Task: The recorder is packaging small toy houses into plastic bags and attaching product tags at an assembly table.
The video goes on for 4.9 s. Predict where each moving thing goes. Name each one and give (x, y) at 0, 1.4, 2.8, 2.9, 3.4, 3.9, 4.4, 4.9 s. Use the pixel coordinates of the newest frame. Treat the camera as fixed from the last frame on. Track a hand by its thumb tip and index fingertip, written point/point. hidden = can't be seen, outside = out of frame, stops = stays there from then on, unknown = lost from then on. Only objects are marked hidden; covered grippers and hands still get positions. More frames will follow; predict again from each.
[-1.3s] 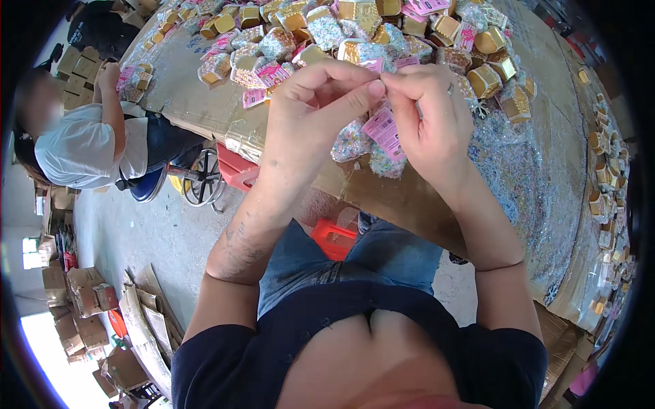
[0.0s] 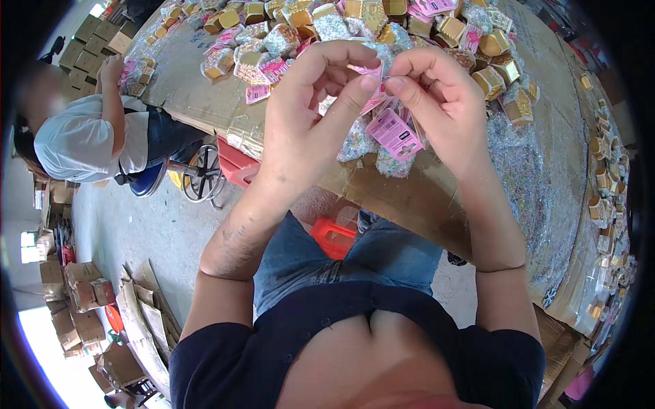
bunch of glittery toy houses with pink tags: (379, 138) (395, 149) (378, 146) (379, 145) (380, 144) (381, 145) (382, 144) (389, 148)
left hand: (371, 83)/(367, 60) (377, 85)/(373, 77) (367, 80)/(366, 60) (362, 89)/(370, 70) (364, 71)/(366, 67) (371, 95)/(368, 86) (363, 96)/(372, 86) (372, 105)/(383, 102)
right hand: (391, 84)/(392, 75) (398, 75)/(401, 63) (392, 86)/(385, 86) (391, 88)/(385, 89) (386, 92)/(385, 85) (385, 89)/(381, 77) (389, 87)/(376, 77) (393, 74)/(383, 65)

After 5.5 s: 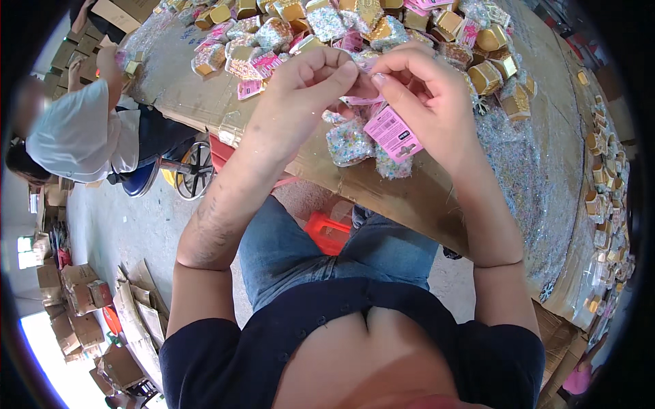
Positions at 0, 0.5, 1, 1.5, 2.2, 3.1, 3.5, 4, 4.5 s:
bunch of glittery toy houses with pink tags: (372, 138) (378, 139) (376, 137) (375, 131) (354, 87) (126, 10) hidden hidden hidden
left hand: (349, 63)/(363, 75) (343, 76)/(355, 71) (350, 83)/(356, 77) (220, 78)/(239, 70) (243, 97)/(243, 89) (240, 69)/(219, 65) (229, 70)/(210, 68) (208, 66)/(198, 68) (208, 63)/(200, 60)
right hand: (379, 82)/(379, 74) (379, 85)/(372, 74) (382, 80)/(375, 73) (392, 73)/(388, 68) outside outside (169, 75)/(139, 45) (431, 270)/(481, 211) (503, 178)/(513, 166)

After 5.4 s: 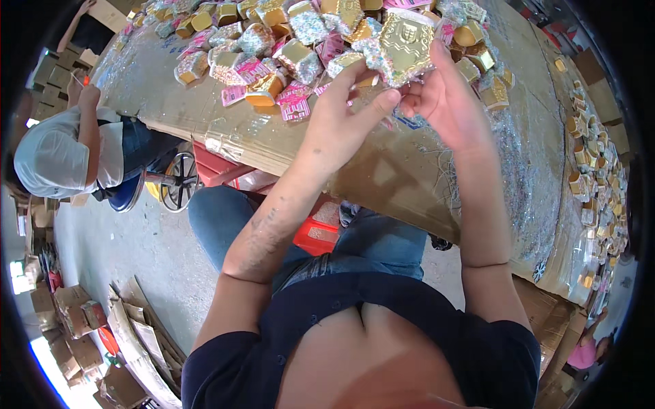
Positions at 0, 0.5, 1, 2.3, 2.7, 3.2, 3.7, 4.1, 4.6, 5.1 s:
gold toy house with sprinkle roof: (401, 47) (357, 85) (319, 148) (300, 171) (306, 164) (287, 194) (286, 203) (284, 210) (283, 218) (262, 213)
gold toy house with sprinkle roof: (346, 64) (346, 64) (346, 70) (337, 122) (300, 106) (237, 153) (247, 146) (235, 150) (235, 176) (213, 187)
gold toy house with sprinkle roof: (307, 22) (307, 22) (307, 22) (307, 22) (307, 22) (307, 22) (307, 22) (348, 54) (288, 135) (229, 150)
left hand: (391, 98)/(368, 66) (318, 116)/(332, 118) (293, 158)/(328, 141) (301, 128)/(309, 128) (268, 125)/(292, 124) (257, 144)/(286, 133) (255, 157)/(284, 130) (248, 154)/(273, 138) (277, 143)/(303, 136) (237, 158)/(251, 154)
right hand: (435, 45)/(399, 51) (390, 72)/(372, 94) (355, 81)/(354, 49) (378, 127)/(345, 87) (348, 64)/(334, 48) (335, 44)/(340, 40) (322, 45)/(324, 43) (339, 7)/(333, 10) (323, 141)/(308, 132) (338, 53)/(331, 52)

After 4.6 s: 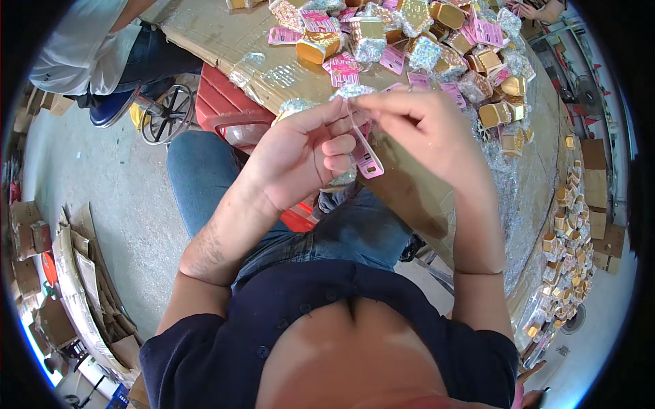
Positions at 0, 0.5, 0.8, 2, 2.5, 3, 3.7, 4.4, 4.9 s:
gold toy house with sprinkle roof: (338, 176) (328, 159) hidden hidden hidden hidden hidden hidden hidden
gold toy house with sprinkle roof: (295, 109) (264, 110) (265, 114) (255, 121) hidden hidden (245, 124) (232, 126) (176, 156)
gold toy house with sprinkle roof: (353, 94) (286, 81) (306, 92) (276, 86) (272, 85) (269, 88) (273, 88) (264, 101) (195, 116)
gold toy house with sprinkle roof: (414, 16) (414, 16) (412, 13) hidden (313, 151) (311, 157) (299, 167) (302, 167) (250, 154)
gold toy house with sprinkle roof: (367, 38) (367, 38) (367, 38) (367, 38) (367, 38) (368, 30) (354, 75) (318, 122) (281, 133)
gold toy house with sprinkle roof: (319, 45) (319, 45) (319, 45) (319, 45) (319, 45) (319, 45) (319, 45) (319, 45) (339, 34)
left hand: (335, 98)/(363, 102) (284, 95)/(308, 96) (275, 112)/(300, 126) (304, 110)/(321, 122) (252, 103)/(266, 108) (258, 102)/(284, 97) (299, 106)/(331, 110) (235, 129)/(242, 137) (202, 110)/(237, 85)
right hand: (381, 116)/(365, 101) (404, 45)/(396, 41) (398, 50)/(397, 49) (331, 128)/(317, 109) (372, 69)/(364, 63) (403, 33)/(398, 37) (352, 111)/(326, 90) (355, 58)/(354, 40) (339, 52)/outside

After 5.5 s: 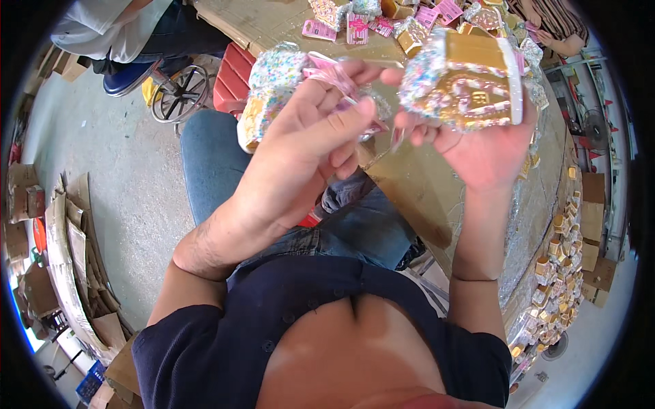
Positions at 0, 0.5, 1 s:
gold toy house with sprinkle roof: (259, 121) (319, 106) (418, 82)
gold toy house with sprinkle roof: (278, 70) (360, 84) (447, 102)
gold toy house with sprinkle roof: (372, 106) (406, 146) (426, 173)
gold toy house with sprinkle roof: (463, 80) (465, 101) (473, 160)
left hand: (368, 99)/(367, 75) (369, 118)/(384, 128) (426, 106)/(421, 130)
right hand: (527, 75)/(433, 33) (496, 79)/(425, 63) (491, 183)/(496, 175)

